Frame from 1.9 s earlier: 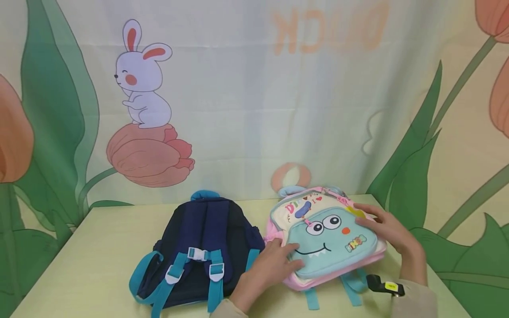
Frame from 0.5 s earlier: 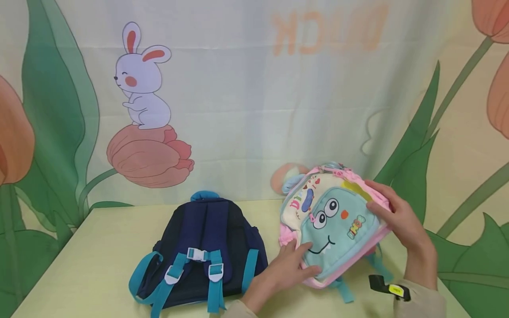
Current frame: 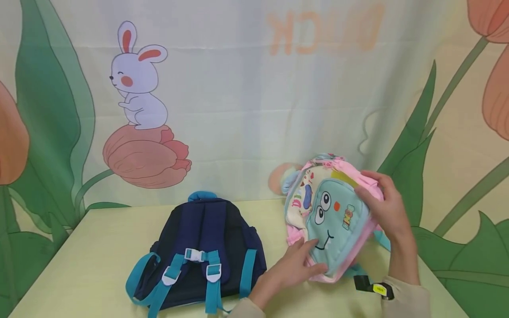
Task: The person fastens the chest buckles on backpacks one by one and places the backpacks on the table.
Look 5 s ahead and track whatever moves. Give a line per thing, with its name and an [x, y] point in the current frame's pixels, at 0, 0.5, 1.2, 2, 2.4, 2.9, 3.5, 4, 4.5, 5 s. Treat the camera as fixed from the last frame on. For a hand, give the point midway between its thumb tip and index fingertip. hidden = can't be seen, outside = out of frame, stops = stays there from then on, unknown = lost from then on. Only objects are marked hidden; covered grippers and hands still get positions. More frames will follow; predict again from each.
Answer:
pink cartoon backpack: [334, 220] [335, 217] [324, 218] [310, 221] [313, 220] [313, 220] [300, 222] [296, 224] stops
left hand: [317, 244] [325, 244] [311, 221] [311, 210] [311, 211] [299, 203] [284, 204] [276, 202] [272, 199] [271, 201]
right hand: [351, 179] [344, 180] [331, 180] [312, 183] [308, 184] [295, 187] [287, 191] [283, 194] [279, 195] [274, 201]

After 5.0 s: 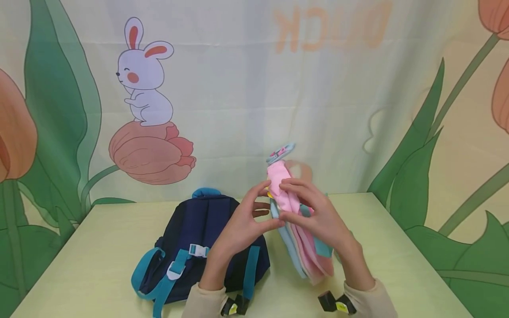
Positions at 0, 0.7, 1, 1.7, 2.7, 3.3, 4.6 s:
pink cartoon backpack: [300, 224] [307, 225] [308, 226] [312, 232] [317, 235] [323, 237] [321, 237]
left hand: [276, 198] [275, 204] [273, 209] [268, 221] [275, 243] [285, 238] [317, 228]
right hand: [279, 198] [275, 204] [275, 204] [300, 197] [298, 201] [314, 211] [333, 226]

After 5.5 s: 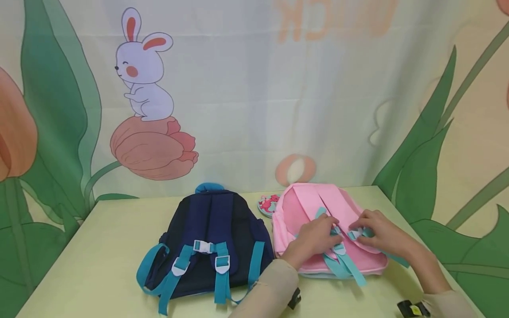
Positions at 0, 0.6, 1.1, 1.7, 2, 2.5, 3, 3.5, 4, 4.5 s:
left hand: [333, 225] [329, 228] [324, 227] [317, 228] [316, 229] stops
right hand: [345, 229] [344, 229] [335, 223] [326, 229] [325, 232] [324, 230] [322, 230] [317, 228] [325, 230] [325, 230]

